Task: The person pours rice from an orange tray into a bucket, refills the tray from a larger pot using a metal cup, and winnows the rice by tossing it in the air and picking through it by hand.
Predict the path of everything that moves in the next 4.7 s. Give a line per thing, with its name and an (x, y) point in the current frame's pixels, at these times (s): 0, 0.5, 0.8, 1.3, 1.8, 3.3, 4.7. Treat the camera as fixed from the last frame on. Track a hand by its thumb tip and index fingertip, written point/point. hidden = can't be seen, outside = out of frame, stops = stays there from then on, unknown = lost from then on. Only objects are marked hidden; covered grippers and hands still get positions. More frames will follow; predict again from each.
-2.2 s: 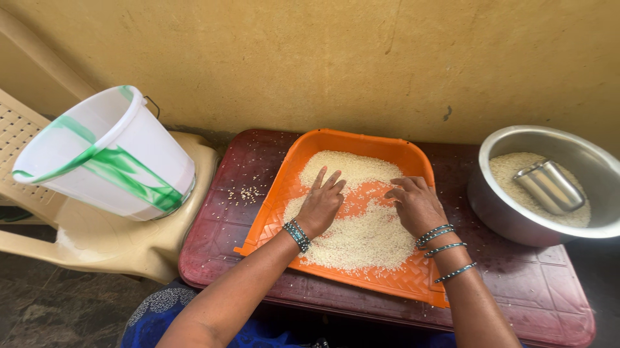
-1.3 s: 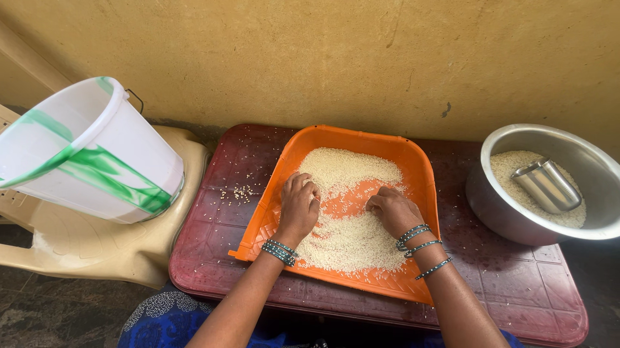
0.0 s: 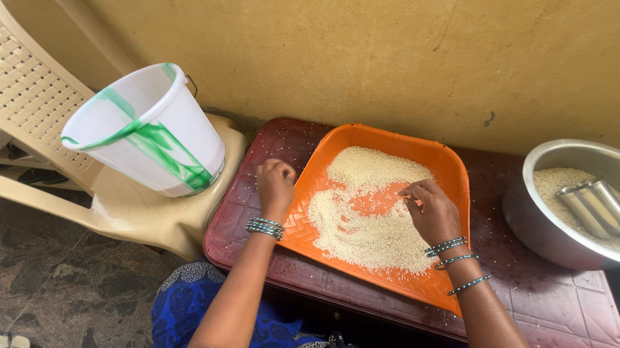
left hand: (292, 174)/(292, 175) (340, 183)/(343, 189) (357, 198)/(360, 203) (348, 198)/(361, 193) (280, 176)/(279, 162) (371, 183)/(378, 178) (345, 212)/(349, 190)
right hand: (407, 203)/(403, 197) (410, 203)/(407, 199) (409, 209)/(405, 202) (411, 207)/(408, 201) (457, 193)/(451, 185) (449, 194)/(442, 186) (427, 207)/(420, 198)

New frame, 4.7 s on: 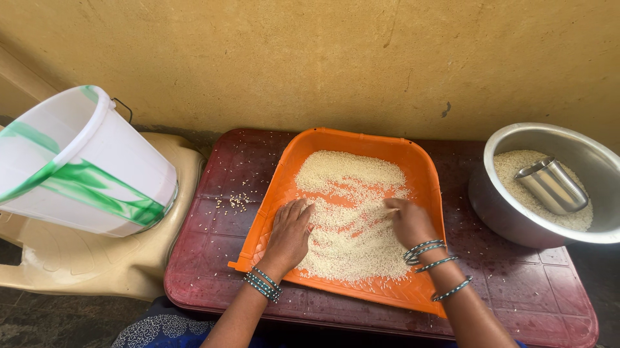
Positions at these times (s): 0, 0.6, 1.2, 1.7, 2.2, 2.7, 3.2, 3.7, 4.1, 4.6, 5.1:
left hand: (310, 228)/(312, 204) (309, 223)/(309, 203) (316, 202)/(326, 179) (321, 207)/(336, 193) (289, 208)/(302, 209) (289, 204)/(303, 198) (326, 187)/(333, 188) (333, 186)/(337, 188) (340, 186)/(339, 196) (309, 186)/(304, 190) (255, 192)/(260, 183)
right hand: (393, 211)/(385, 201) (321, 264)/(316, 237) (382, 210)/(386, 191) (401, 198)/(395, 185) (379, 210)/(380, 191) (340, 239)/(338, 237) (392, 198)/(385, 195) (388, 202)/(381, 198) (387, 203)/(382, 199) (397, 198)/(390, 194) (392, 202)/(387, 197)

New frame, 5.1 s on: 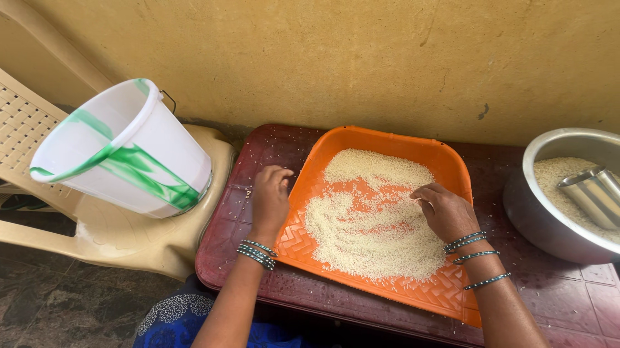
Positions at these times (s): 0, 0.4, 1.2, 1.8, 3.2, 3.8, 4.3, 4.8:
left hand: (285, 184)/(290, 176) (358, 216)/(376, 203) (327, 205)/(327, 184) (331, 204)/(330, 186) (335, 202)/(334, 186) (331, 199)/(332, 186) stops
right hand: (420, 203)/(415, 198) (423, 202)/(417, 198) (386, 228)/(406, 201) (394, 235)/(391, 229) (408, 185)/(397, 172) (395, 176)/(385, 167) (403, 241)/(400, 230) (437, 179)/(429, 180)

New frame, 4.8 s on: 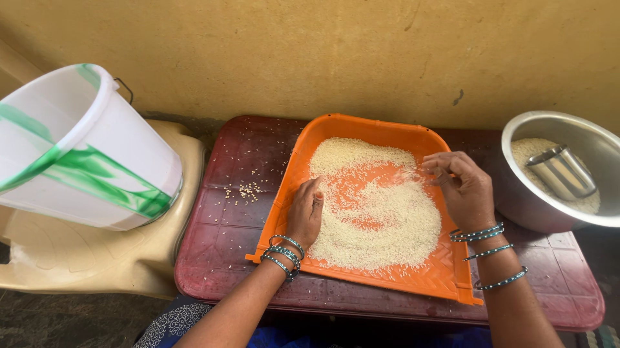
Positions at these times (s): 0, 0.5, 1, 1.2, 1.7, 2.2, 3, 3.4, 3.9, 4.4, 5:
left hand: (322, 192)/(321, 177) (324, 193)/(323, 177) (326, 195)/(324, 178) (325, 194)/(323, 178) (326, 195)/(323, 180) (324, 194)/(322, 178) (345, 150)/(340, 161) (331, 149)/(329, 155) (381, 221)/(405, 205) (319, 203)/(322, 191) (394, 238)/(390, 209)
right hand: (435, 168)/(427, 168) (440, 193)/(433, 187) (351, 241)/(350, 208) (337, 236)/(332, 208) (418, 189)/(416, 174) (347, 250)/(333, 229) (428, 187)/(422, 173) (440, 187)/(435, 171) (430, 189)/(427, 174) (426, 192)/(423, 179) (422, 193)/(420, 179)

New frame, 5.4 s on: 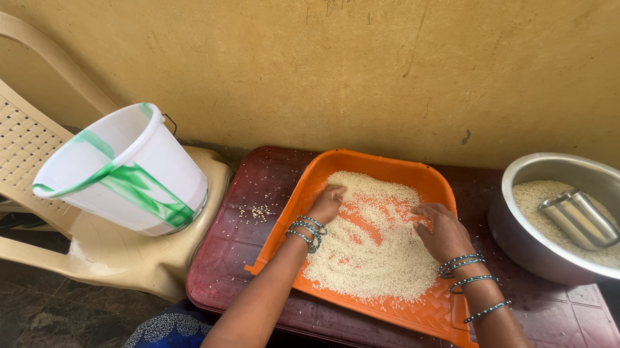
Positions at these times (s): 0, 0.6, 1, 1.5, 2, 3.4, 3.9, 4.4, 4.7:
left hand: (343, 199)/(348, 189) (324, 206)/(333, 201) (333, 223)/(336, 220) (349, 205)/(360, 192) (333, 243)/(346, 246) (319, 219)/(319, 204) (321, 221)/(321, 205) stops
right hand: (413, 226)/(414, 214) (419, 223)/(419, 211) (419, 227)/(419, 212) (418, 226)/(419, 211) (418, 227)/(419, 212) (406, 226)/(411, 205) (336, 265)/(331, 259) (398, 227)/(394, 227) (428, 216)/(425, 202)

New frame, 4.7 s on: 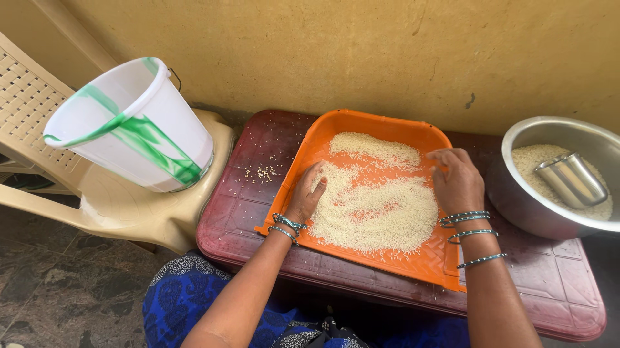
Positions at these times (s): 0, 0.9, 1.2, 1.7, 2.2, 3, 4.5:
left hand: (328, 179)/(324, 163) (338, 196)/(332, 176) (358, 160)/(361, 152) (396, 171)/(414, 166) (336, 186)/(342, 190) (403, 222)/(409, 200) (374, 183)/(376, 183)
right hand: (433, 170)/(430, 157) (461, 201)/(462, 192) (427, 190)/(429, 168) (439, 185)/(436, 166) (434, 187)/(429, 172) (429, 187)/(424, 175) (425, 193)/(418, 182)

